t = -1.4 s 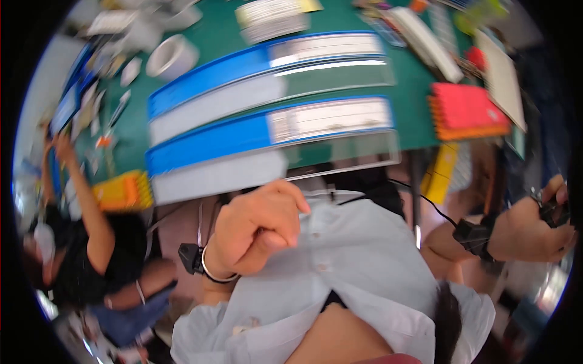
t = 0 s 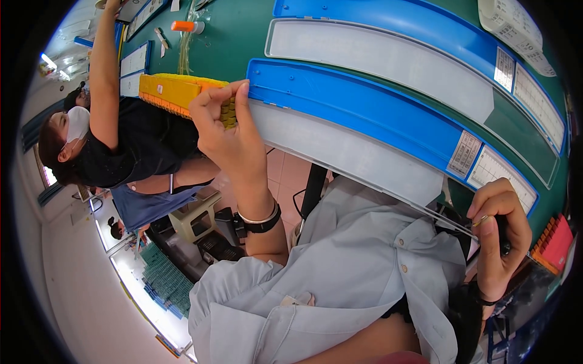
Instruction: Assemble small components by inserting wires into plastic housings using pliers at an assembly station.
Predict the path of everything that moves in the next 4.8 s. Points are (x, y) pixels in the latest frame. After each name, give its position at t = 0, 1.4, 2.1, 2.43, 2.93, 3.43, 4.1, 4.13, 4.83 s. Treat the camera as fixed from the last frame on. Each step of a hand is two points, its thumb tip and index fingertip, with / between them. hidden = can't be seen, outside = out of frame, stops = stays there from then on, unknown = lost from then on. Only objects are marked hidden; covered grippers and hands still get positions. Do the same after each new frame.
black-handled pliers: (503, 237) (550, 237) (535, 203) (533, 206) (515, 205) hidden hidden hidden hidden
thin line with metal hooks: (480, 219) hidden (503, 170) (513, 183) (490, 180) hidden hidden hidden hidden
left hand: (245, 86)/(226, 92) (512, 177)/(518, 174) (465, 155)/(496, 168) (490, 167)/(497, 171) (481, 147)/(474, 134) (489, 161)/(483, 148) (488, 153)/(482, 145) stops
right hand: (482, 219)/(479, 221) (549, 229)/(560, 225) (525, 217)/(547, 208) (526, 214)/(545, 210) (498, 216)/(510, 207) (490, 193)/(493, 186) (489, 191)/(492, 182) (489, 191)/(492, 183) (476, 202)/(479, 199)

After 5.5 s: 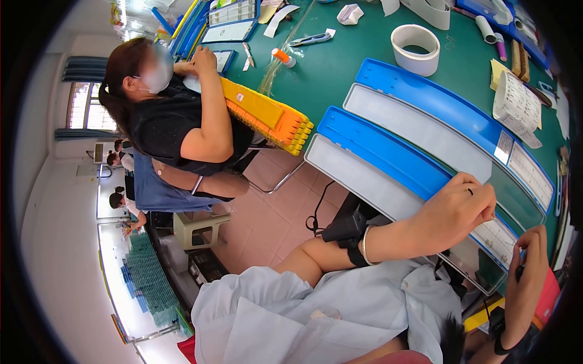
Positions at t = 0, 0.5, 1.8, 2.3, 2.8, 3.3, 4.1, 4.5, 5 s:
black-handled pliers: (520, 270) (545, 256) (509, 255) stops
thin line with metal hooks: hidden (507, 214) (491, 233) (493, 232) (493, 233) (488, 237) stops
left hand: (485, 214)/(481, 211) (495, 208)/(488, 209) (480, 224)/(477, 217) (479, 224)/(474, 221) (479, 224)/(474, 223) (451, 281)/(478, 229) (454, 279)/(470, 235) stops
right hand: (517, 251)/(523, 246) (540, 241)/(551, 229) (502, 257)/(522, 256) (499, 259)/(520, 257) (501, 262)/(519, 258) (511, 253)/(521, 260) stops

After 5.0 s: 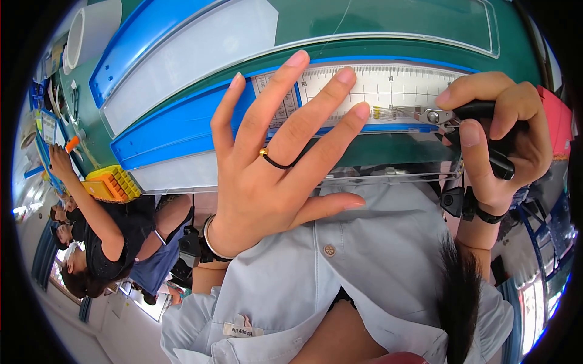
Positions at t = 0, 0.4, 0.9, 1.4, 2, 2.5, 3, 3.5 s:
black-handled pliers: (453, 119) (455, 125) (453, 126) (478, 122) (488, 113) (517, 110) (512, 113) (506, 111)
right hand: (465, 117)/(496, 122) (467, 123)/(500, 130) (466, 122)/(497, 122) (480, 119)/(499, 116) (486, 105)/(502, 108) (527, 106)/(531, 106) (527, 111)/(528, 106) (520, 114)/(523, 106)

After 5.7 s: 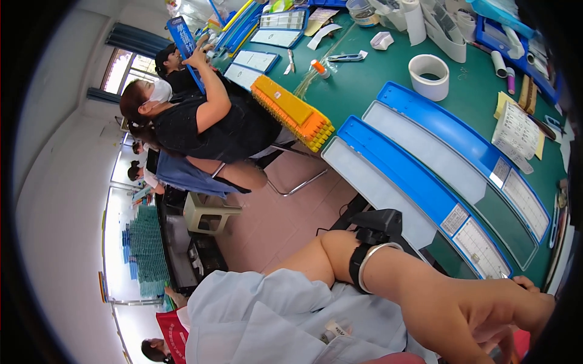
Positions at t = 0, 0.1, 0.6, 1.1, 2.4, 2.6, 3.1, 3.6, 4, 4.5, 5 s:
black-handled pliers: hidden hidden hidden hidden (512, 280) (513, 280) (513, 285) (513, 288) (506, 297) stops
thin line with metal hooks: hidden hidden hidden hidden hidden hidden hidden (497, 264) (491, 281) stops

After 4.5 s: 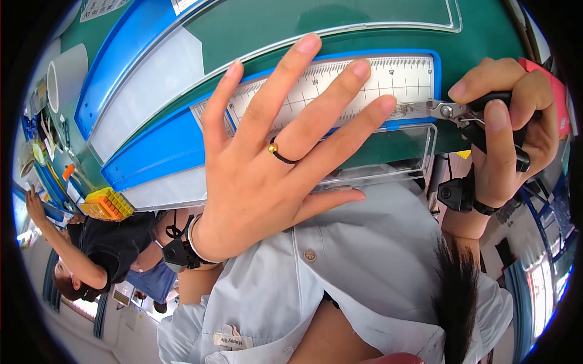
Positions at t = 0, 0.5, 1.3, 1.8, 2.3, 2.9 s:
black-handled pliers: (463, 115) (455, 115) (486, 155) (544, 142) (539, 121) (534, 103)
left hand: (355, 198)/(369, 113) (346, 190)/(365, 112) (338, 185)/(346, 101) (334, 176)/(341, 93) (373, 170)/(379, 91) (370, 163)/(373, 87)
right hand: (488, 106)/(509, 120) (478, 103)/(504, 118) (496, 155)/(520, 143) (544, 129)/(554, 125) unknown

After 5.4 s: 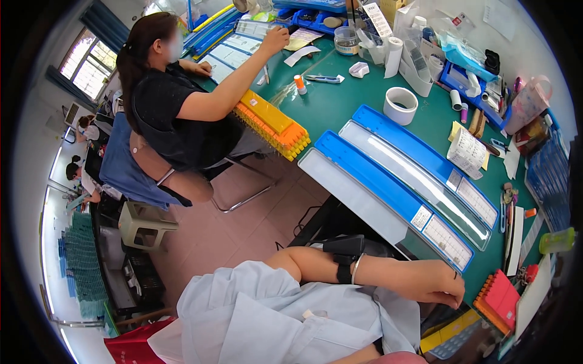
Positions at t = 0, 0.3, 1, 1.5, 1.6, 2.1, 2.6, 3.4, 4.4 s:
black-handled pliers: hidden hidden (420, 269) (411, 261) (411, 261) (411, 261) (413, 258) (458, 261) (465, 252)
thin line with metal hooks: hidden hidden (401, 252) (391, 247) (392, 247) (393, 244) (393, 242) (453, 234) (449, 239)
left hand: (452, 308)/(453, 305) (433, 259)/(439, 254) (327, 143)/(326, 138) (309, 144)/(310, 138) (311, 144)/(311, 140) (314, 144)/(303, 143) (312, 143)/(301, 144) (435, 227)/(433, 217) (437, 236)/(437, 225)

